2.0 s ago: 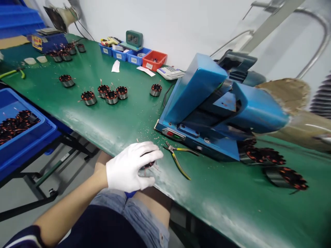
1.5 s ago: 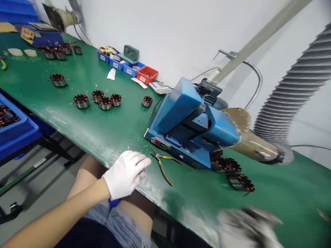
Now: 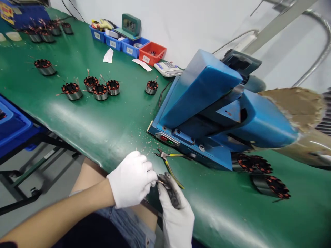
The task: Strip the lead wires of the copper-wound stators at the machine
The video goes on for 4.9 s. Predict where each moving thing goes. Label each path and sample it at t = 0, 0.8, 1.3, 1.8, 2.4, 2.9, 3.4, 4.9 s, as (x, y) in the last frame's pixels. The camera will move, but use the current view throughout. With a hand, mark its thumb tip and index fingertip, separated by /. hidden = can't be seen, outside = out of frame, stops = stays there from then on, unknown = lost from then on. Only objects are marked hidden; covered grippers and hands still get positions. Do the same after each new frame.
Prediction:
right hand: (158, 186)/(160, 177) (156, 184)/(156, 178) (165, 180)/(166, 197) (156, 188)/(157, 177) (156, 181)/(154, 189) (158, 186)/(155, 178) (158, 187)/(157, 182) (182, 191)/(179, 210)

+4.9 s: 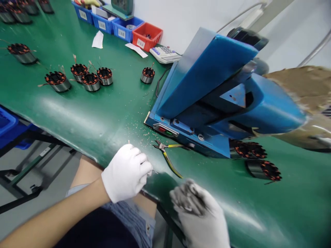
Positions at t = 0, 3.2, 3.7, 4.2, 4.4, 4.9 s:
copper-wound stator: hidden (142, 165) (134, 158) (138, 161) stops
left hand: (146, 172)/(147, 175) (142, 173)/(148, 174) (138, 179)/(147, 172) (143, 173)/(144, 174) stops

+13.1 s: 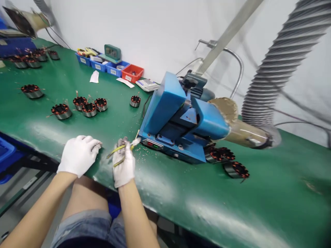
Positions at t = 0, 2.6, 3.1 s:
yellow-handled cutting pliers: (128, 147) outside (326, 208)
left hand: (98, 145)/(99, 145) outside/(301, 208) (235, 242)/(246, 235)
right hand: (128, 143)/(127, 143) outside (315, 194)/(305, 194)

